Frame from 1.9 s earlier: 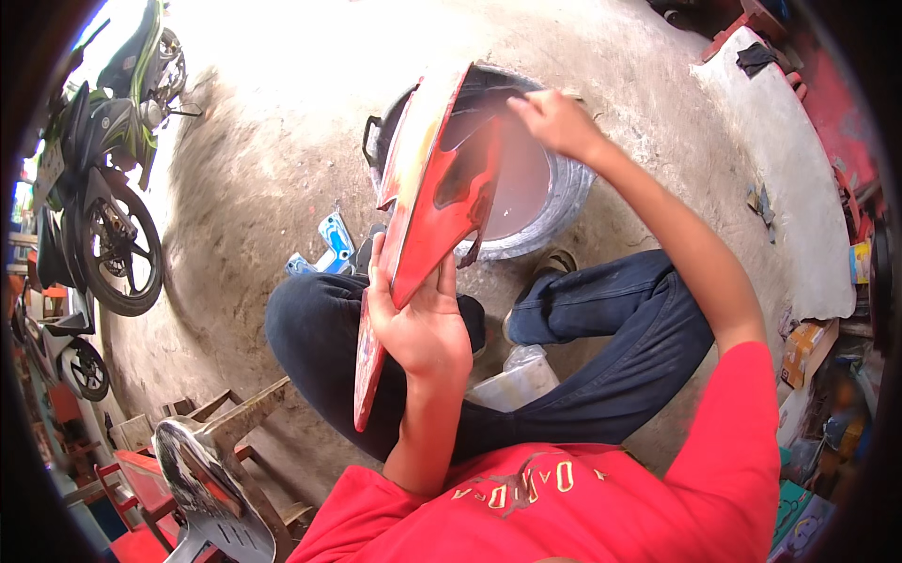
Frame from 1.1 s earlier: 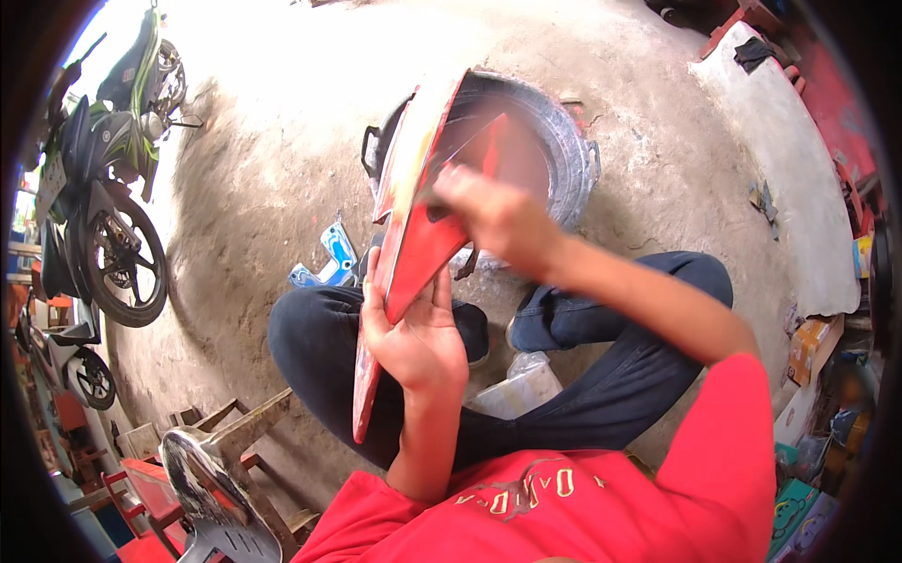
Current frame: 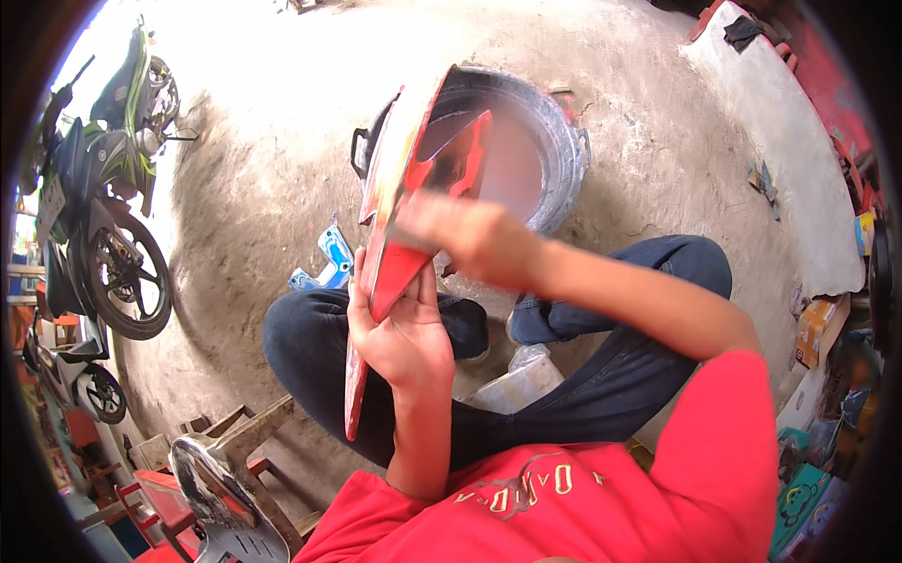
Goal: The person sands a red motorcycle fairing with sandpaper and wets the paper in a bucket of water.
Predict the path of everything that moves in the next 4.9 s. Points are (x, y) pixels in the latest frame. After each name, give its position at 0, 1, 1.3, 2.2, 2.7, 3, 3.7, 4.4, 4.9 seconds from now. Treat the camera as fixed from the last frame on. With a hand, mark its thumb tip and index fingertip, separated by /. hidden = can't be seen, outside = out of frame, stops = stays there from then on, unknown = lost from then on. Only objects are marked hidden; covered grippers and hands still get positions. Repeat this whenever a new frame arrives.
gray piece of sandpaper: (406, 234) (426, 161) (416, 196) (388, 255) (446, 151) (430, 170) (436, 148) (449, 148) (399, 275)
right hand: (442, 239)/(408, 219) (456, 179)/(430, 166) (447, 201)/(415, 185) (428, 256)/(384, 242) (466, 180)/(446, 154) (457, 221)/(421, 196) (455, 186)/(427, 166) (467, 182)/(447, 160) (438, 266)/(391, 269)

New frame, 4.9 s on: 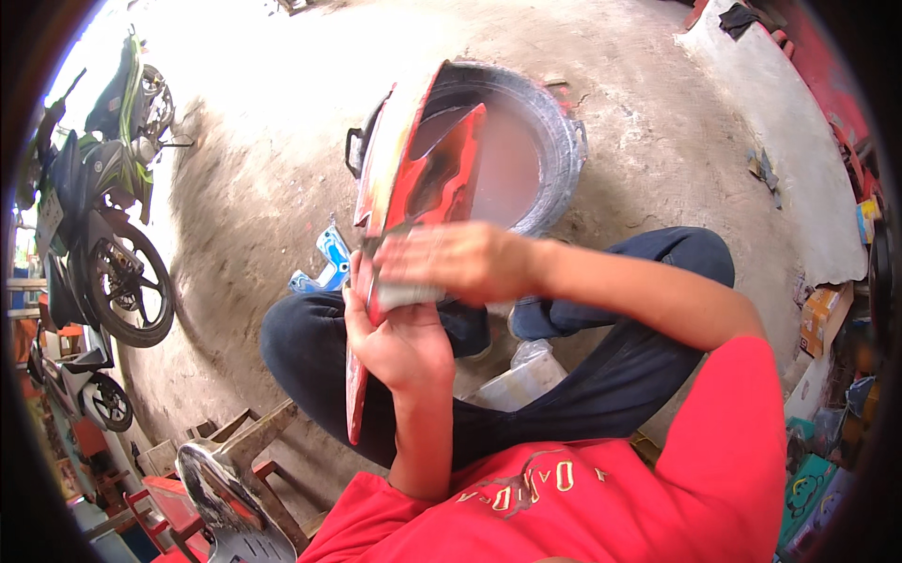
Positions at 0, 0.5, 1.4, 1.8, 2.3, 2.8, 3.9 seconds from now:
red motorcycle fairing: (400, 222) (399, 223) (401, 224) (395, 230) (390, 240) (392, 240) (399, 228)
gray piece of sandpaper: (397, 274) (413, 171) (421, 180) (402, 218) (395, 268) (398, 295) (413, 221)
left hand: (347, 290)/(360, 248) (346, 285)/(361, 245) (349, 284)/(365, 243) (324, 302)/(361, 246) (318, 314)/(366, 245) (320, 313)/(361, 244) (342, 294)/(361, 245)
right hand: (436, 265)/(389, 269) (443, 196)/(414, 177) (458, 196)/(421, 176) (434, 221)/(398, 201) (436, 269)/(397, 251) (431, 289)/(387, 271) (449, 227)/(412, 221)

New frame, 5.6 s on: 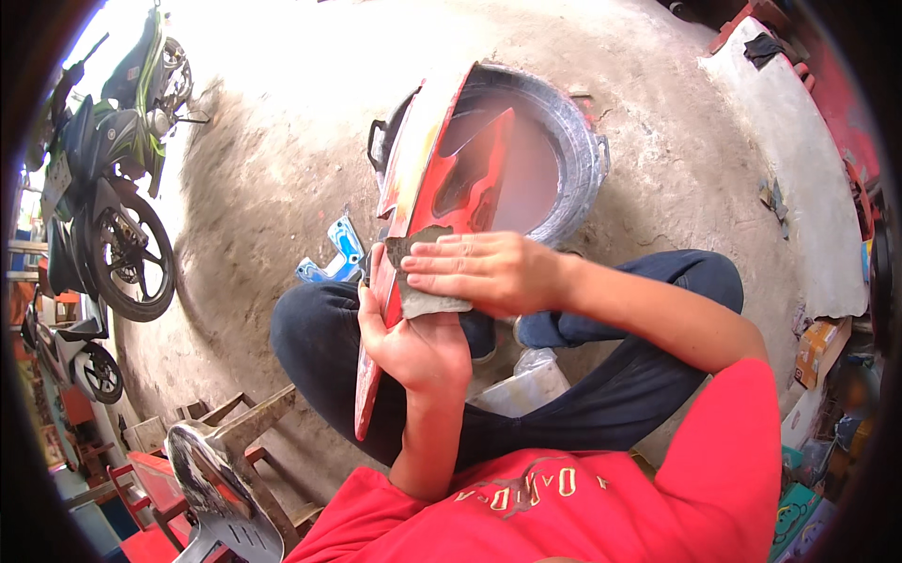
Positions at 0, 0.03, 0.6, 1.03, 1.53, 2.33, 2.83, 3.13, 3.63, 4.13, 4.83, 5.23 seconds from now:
gray piece of sandpaper: (421, 273) (426, 275) (440, 192) (416, 281) (450, 167) (416, 272) (450, 172) (436, 228) (428, 216) (456, 171) (448, 176) (417, 254)
left hand: (358, 287)/(380, 240) (357, 287)/(379, 240) (360, 287)/(381, 242) (359, 291)/(376, 243) (362, 289)/(378, 242) (361, 288)/(378, 243) (368, 284)/(384, 239) (377, 283)/(389, 238) (371, 285)/(389, 239) (369, 284)/(388, 241) stops
right hand: (465, 242)/(432, 226) (457, 266)/(421, 257) (471, 220)/(444, 194) (458, 275)/(411, 263) (483, 192)/(456, 170) (452, 281)/(410, 264) (478, 188)/(451, 168) (480, 231)/(438, 220) (469, 234)/(439, 209) (486, 184)/(455, 163) (477, 196)/(452, 177) (460, 261)/(412, 253)

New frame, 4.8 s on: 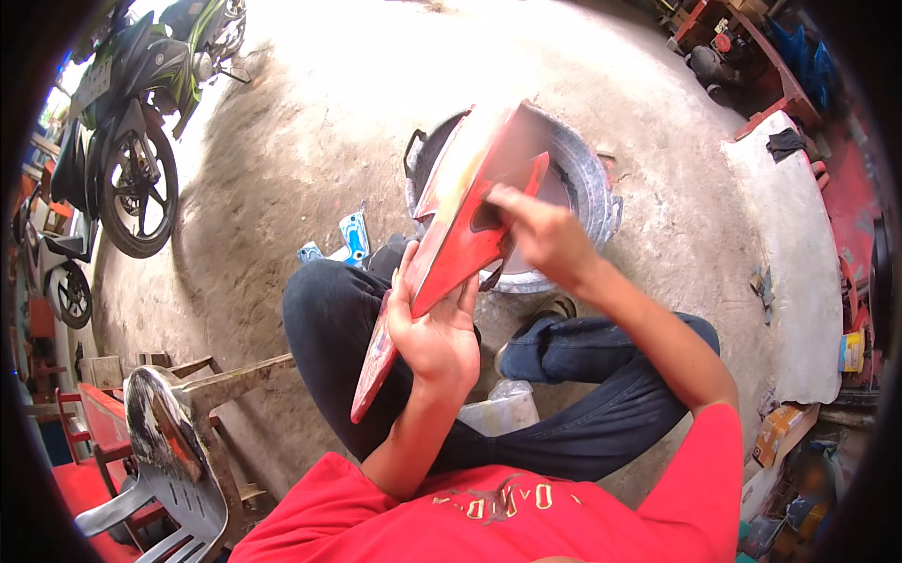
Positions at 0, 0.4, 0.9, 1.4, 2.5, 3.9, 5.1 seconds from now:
gray piece of sandpaper: (489, 197) (447, 260) (487, 201) (450, 258) (468, 245) (493, 194) (449, 284)
right hand: (510, 222)/(492, 199) (483, 276)/(444, 257) (509, 224)/(489, 200) (485, 276)/(451, 250) (503, 261)/(473, 236) (515, 213)/(495, 186) (483, 300)/(446, 293)

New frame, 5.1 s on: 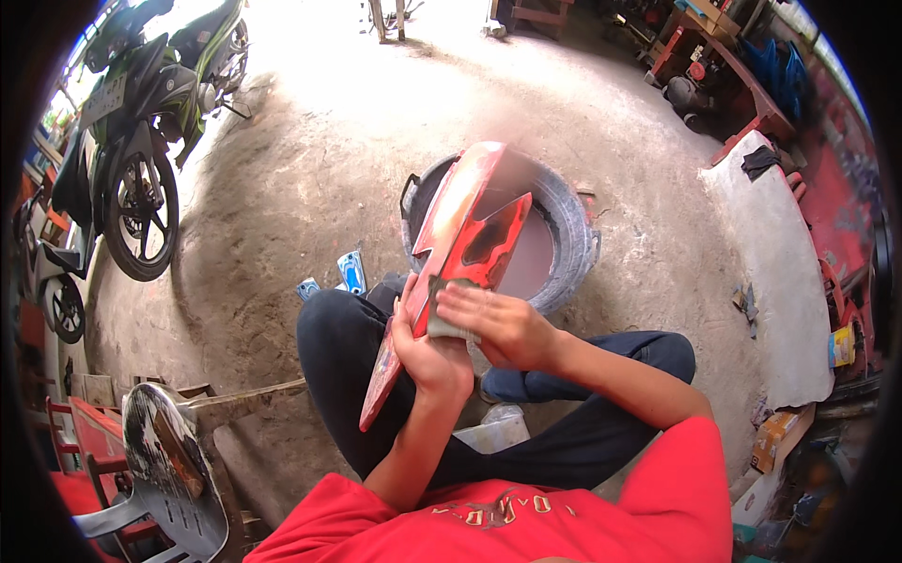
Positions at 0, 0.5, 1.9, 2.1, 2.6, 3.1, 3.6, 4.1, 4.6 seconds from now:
gray piece of sandpaper: (445, 310) (495, 225) (474, 244) (458, 274) (463, 260) (456, 276) (466, 257) (459, 269) (465, 253)
right hand: (475, 323)/(442, 317) (498, 259)/(483, 236) (499, 262)/(480, 240) (485, 290)/(463, 268) (486, 282)/(466, 258) (486, 290)/(463, 268) (490, 282)/(468, 260) (486, 285)/(461, 266) (488, 275)/(466, 256)

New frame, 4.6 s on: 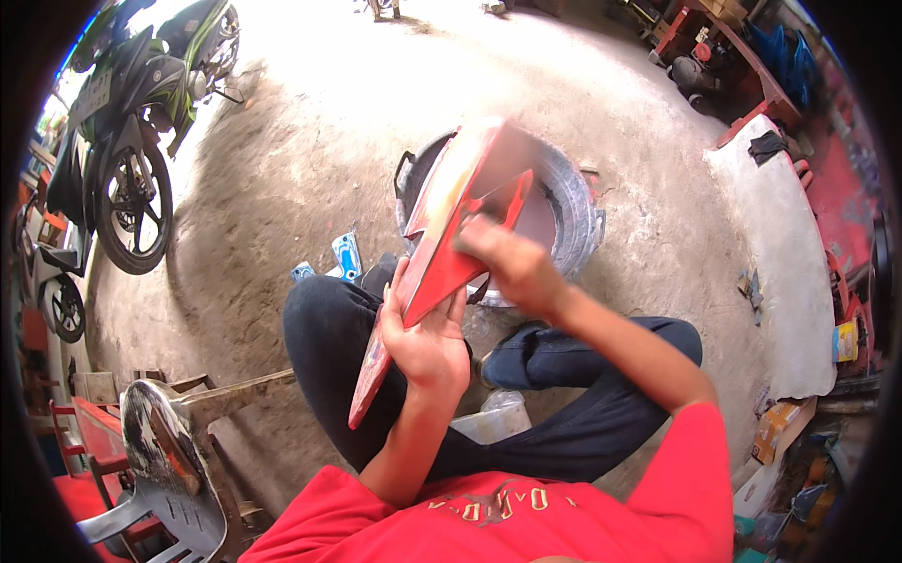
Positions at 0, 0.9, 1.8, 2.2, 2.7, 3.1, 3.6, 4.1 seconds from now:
gray piece of sandpaper: (461, 235) (481, 211) (441, 288) (449, 270) (466, 226) (441, 273) (486, 207) (434, 274)
right hand: (486, 258)/(462, 239) (502, 236)/(485, 210) (472, 300)/(440, 280) (482, 282)/(454, 264) (488, 251)/(470, 225) (470, 292)/(440, 274) (502, 226)/(486, 202) (469, 289)/(437, 271)

